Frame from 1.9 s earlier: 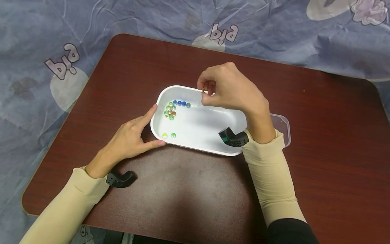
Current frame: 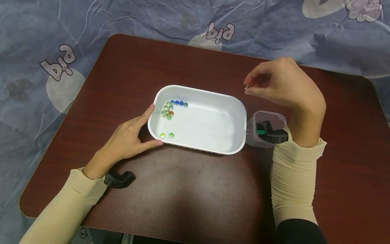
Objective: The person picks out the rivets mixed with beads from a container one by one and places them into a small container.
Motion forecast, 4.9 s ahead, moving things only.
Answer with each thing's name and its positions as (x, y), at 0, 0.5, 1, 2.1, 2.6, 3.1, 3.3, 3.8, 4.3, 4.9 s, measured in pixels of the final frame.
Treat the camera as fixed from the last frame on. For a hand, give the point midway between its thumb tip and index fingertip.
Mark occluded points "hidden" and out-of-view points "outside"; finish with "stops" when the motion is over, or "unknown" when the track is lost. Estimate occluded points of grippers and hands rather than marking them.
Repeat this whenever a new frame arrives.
small gold rivet: (246, 87) (254, 88) (262, 89) (293, 91) (302, 91) (309, 94) (311, 94) (259, 125) stops
right hand: (252, 89) (260, 90) (268, 91) (300, 93) (308, 93) (315, 94) (317, 95) (314, 94) (310, 96) (289, 97)

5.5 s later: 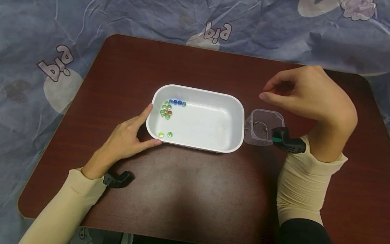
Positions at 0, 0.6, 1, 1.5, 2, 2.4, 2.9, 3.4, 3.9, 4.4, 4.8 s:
right hand: (270, 96) (255, 98) (241, 95) (230, 92) (218, 86) (206, 80) (194, 78) (183, 85) (177, 95) (174, 104) (171, 109)

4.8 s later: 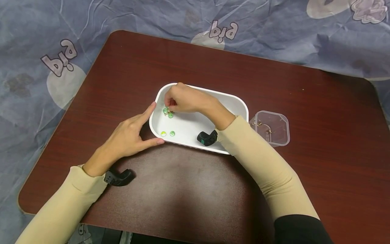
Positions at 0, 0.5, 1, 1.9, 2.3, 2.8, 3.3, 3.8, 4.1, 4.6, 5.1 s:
small gold rivet: hidden hidden hidden hidden hidden hidden hidden (177, 98) (178, 97) (193, 97) (203, 98)
right hand: (174, 108) (176, 111) (176, 111) (179, 112) (177, 108) (180, 107) (183, 103) (184, 98) (186, 98) (201, 100) (208, 99)

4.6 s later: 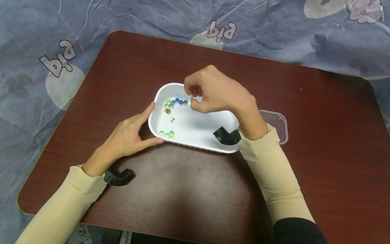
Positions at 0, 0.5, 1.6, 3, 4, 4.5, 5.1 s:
small gold rivet: (192, 96) (202, 97) (229, 92) (259, 90) (286, 93) (301, 96) (260, 124)
right hand: (200, 99) (207, 98) (237, 94) (267, 92) (292, 97) (307, 100) (309, 102)

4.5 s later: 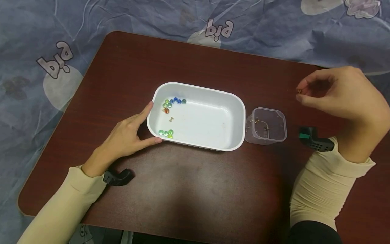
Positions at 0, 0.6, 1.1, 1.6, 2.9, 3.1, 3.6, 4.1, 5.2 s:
small gold rivet: (299, 92) (258, 122) hidden hidden hidden hidden hidden hidden hidden
right hand: (305, 96) (307, 98) (304, 97) (294, 95) (236, 90) (228, 90) (206, 88) (194, 84) (174, 106)

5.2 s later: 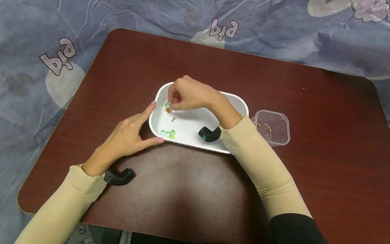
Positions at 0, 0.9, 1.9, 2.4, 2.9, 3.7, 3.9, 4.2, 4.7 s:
small gold rivet: (174, 119) hidden (172, 117) hidden hidden (178, 113) (179, 111) (181, 109) (184, 106)
right hand: (177, 106) (178, 121) (178, 119) (181, 117) (183, 114) (185, 113) (186, 111) (186, 110) (188, 107)

